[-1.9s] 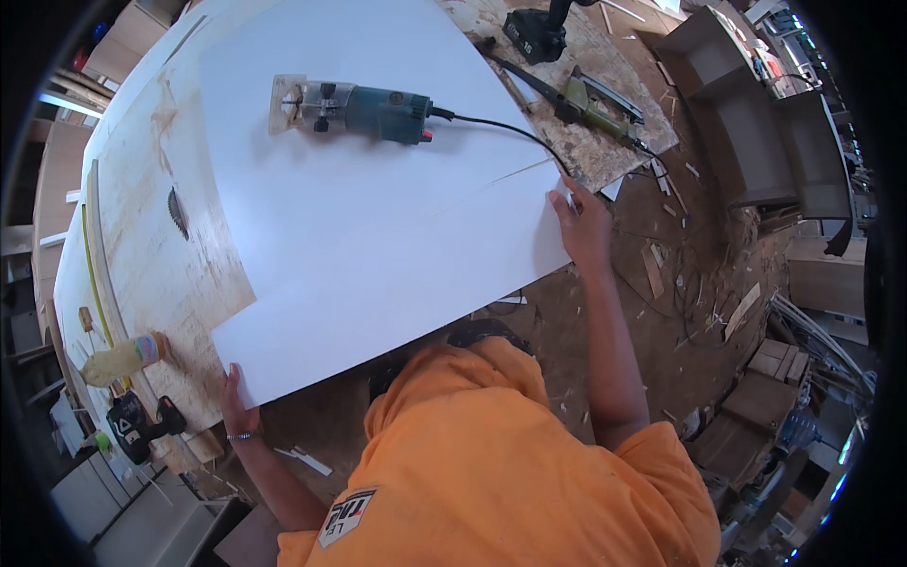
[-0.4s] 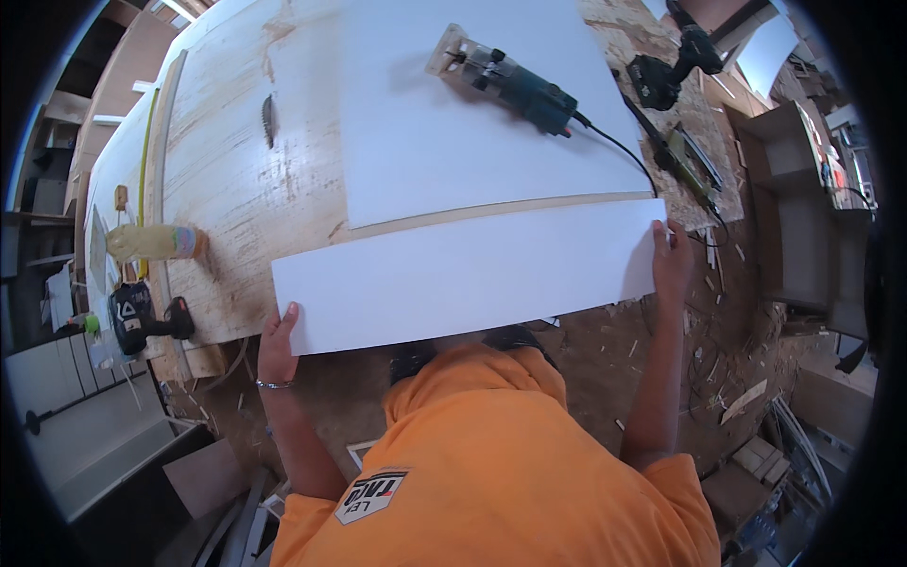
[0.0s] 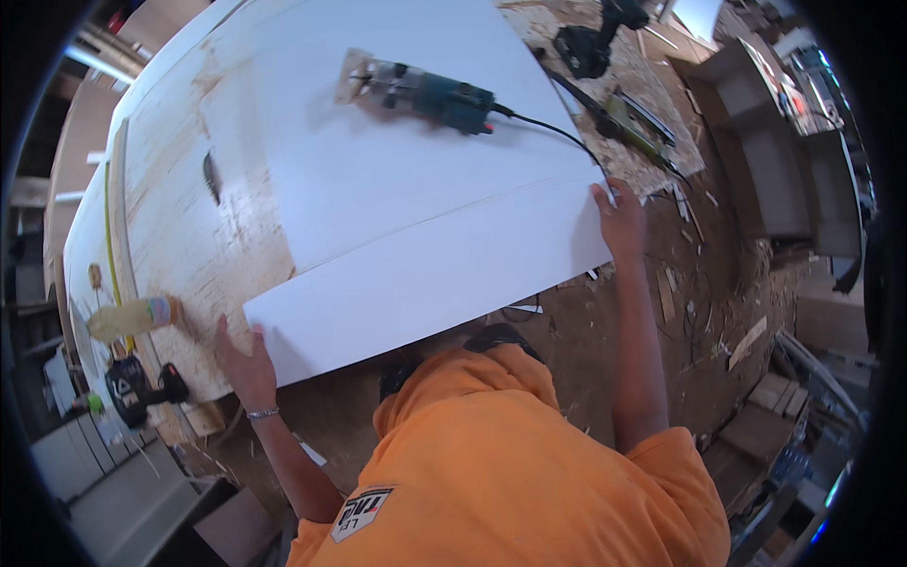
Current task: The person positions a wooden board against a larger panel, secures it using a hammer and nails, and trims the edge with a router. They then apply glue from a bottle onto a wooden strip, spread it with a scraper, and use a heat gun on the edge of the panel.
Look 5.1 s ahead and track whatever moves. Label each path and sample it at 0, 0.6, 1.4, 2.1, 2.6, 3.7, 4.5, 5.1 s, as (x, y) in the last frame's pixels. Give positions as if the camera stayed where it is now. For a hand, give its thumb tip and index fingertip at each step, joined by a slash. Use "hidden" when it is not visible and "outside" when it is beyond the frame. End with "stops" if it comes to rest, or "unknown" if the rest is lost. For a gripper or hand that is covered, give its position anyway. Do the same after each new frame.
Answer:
white laminate strip: (432, 275) (431, 282) (433, 272) (431, 279) (432, 285) (452, 280) (436, 271) (417, 268)
teal corded trim router: (418, 95) (418, 95) (418, 95) (418, 95) (418, 95) (418, 95) (411, 90) (524, 98)
left hand: (257, 326)/(233, 317) (521, 245)/(525, 199) (540, 288)/(531, 199) (541, 292)/(538, 203) (385, 217)/(361, 177) (459, 220)/(432, 170) (459, 221)/(429, 178) (535, 157)/(521, 26)
right hand: (595, 188)/(610, 182) (585, 192)/(597, 185) (587, 178)/(589, 178) (558, 182)/(569, 166) (540, 207)/(557, 168) (545, 207)/(572, 179) (452, 126)/(462, 88) (576, 110)/(548, 60)

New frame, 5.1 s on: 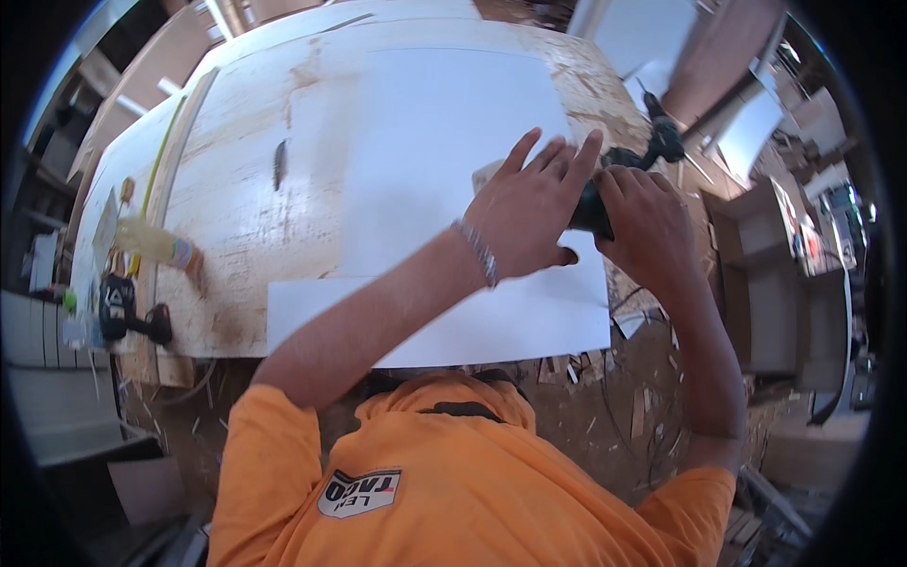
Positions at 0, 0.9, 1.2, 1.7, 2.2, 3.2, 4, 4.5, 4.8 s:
white laminate strip: (446, 319) (446, 319) (446, 319) (446, 319) (448, 303) (418, 300) hidden hidden (455, 300)
teal corded trim router: (574, 201) (490, 538) outside outside (691, 469) (672, 274) (651, 266) (649, 273) (639, 281)
left hand: (568, 247)/(590, 149) (428, 566)/(568, 539) outside outside (544, 285)/(551, 252) (539, 266)/(512, 215) unknown
right hand: (607, 220)/(599, 178) (436, 477)/(483, 463) (428, 515)/(490, 522) (485, 523)/(532, 525) (655, 448)/(706, 435) (657, 304)/(654, 272) (632, 273)/(632, 251) (630, 271)/(629, 254) (619, 276)/(618, 261)

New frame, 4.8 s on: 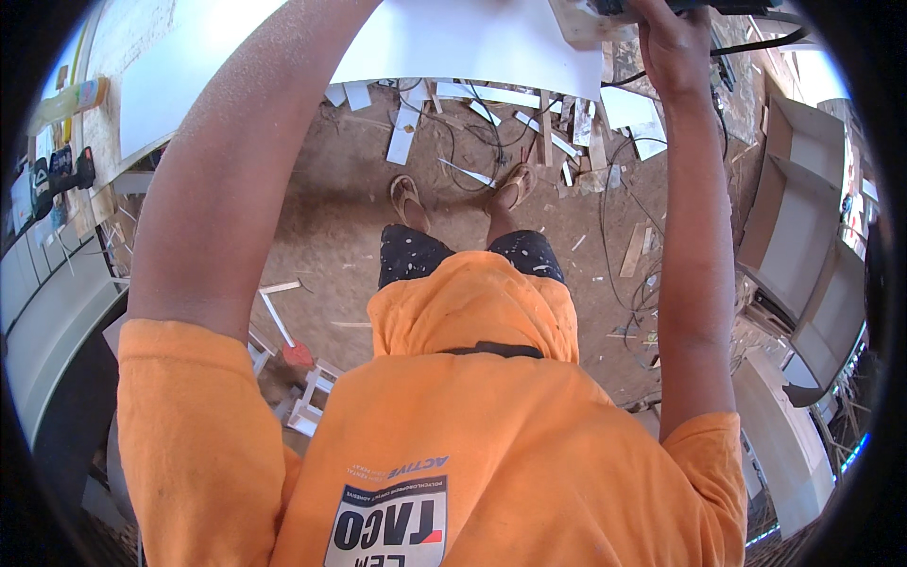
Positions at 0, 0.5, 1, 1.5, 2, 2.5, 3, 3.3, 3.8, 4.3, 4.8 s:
white laminate strip: (376, 35) (381, 42) (371, 42) (362, 42) (352, 42) (356, 43) (336, 38) (337, 39) (337, 39) (337, 39) (323, 31)
teal corded trim router: (666, 7) outside outside outside outside outside outside outside outside outside outside

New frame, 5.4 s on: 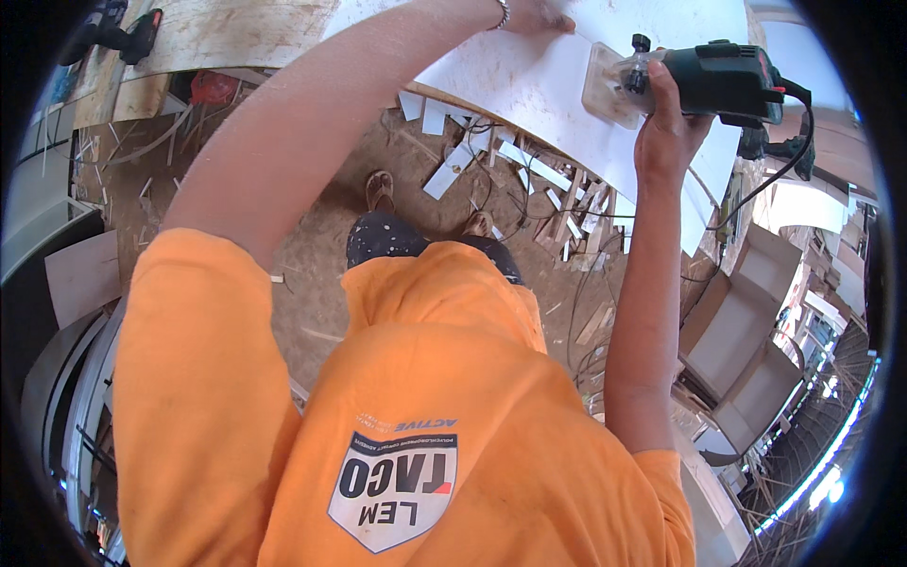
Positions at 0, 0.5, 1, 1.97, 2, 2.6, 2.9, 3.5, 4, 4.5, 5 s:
white laminate strip: (517, 82) (509, 74) (497, 64) (476, 49) (476, 49) (471, 56) (478, 60) (423, 100) (283, 201) (225, 211) (242, 209)
teal corded trim router: (690, 82) (662, 47) (639, 26) outside outside outside outside outside outside outside outside
left hand: (567, 22)/outside (548, 4)/outside outside outside outside outside outside (335, 36)/(309, 24) (177, 178)/(168, 171) (177, 220)/(142, 220) (192, 225)/(158, 219)
right hand: (646, 68)/(679, 59) (610, 32)/(635, 27) (587, 13)/(605, 3) outside outside outside outside outside outside outside outside

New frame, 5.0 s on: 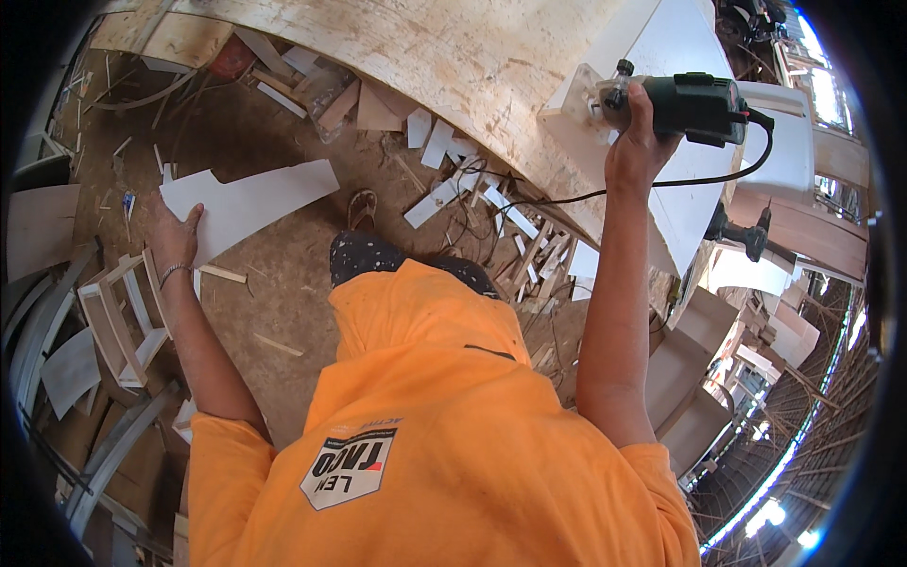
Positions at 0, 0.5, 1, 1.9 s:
white laminate strip: (252, 203) (258, 190) (255, 183) hidden
teal corded trim router: (666, 106) (665, 112) (661, 118) (668, 136)
left hand: (195, 206)/(155, 189) (209, 190)/(162, 175) (207, 193)/(173, 189) (370, 155)/(355, 169)
right hand: (627, 87)/(658, 84) (628, 91)/(660, 92) (630, 98)/(663, 98) (637, 114)/(669, 116)

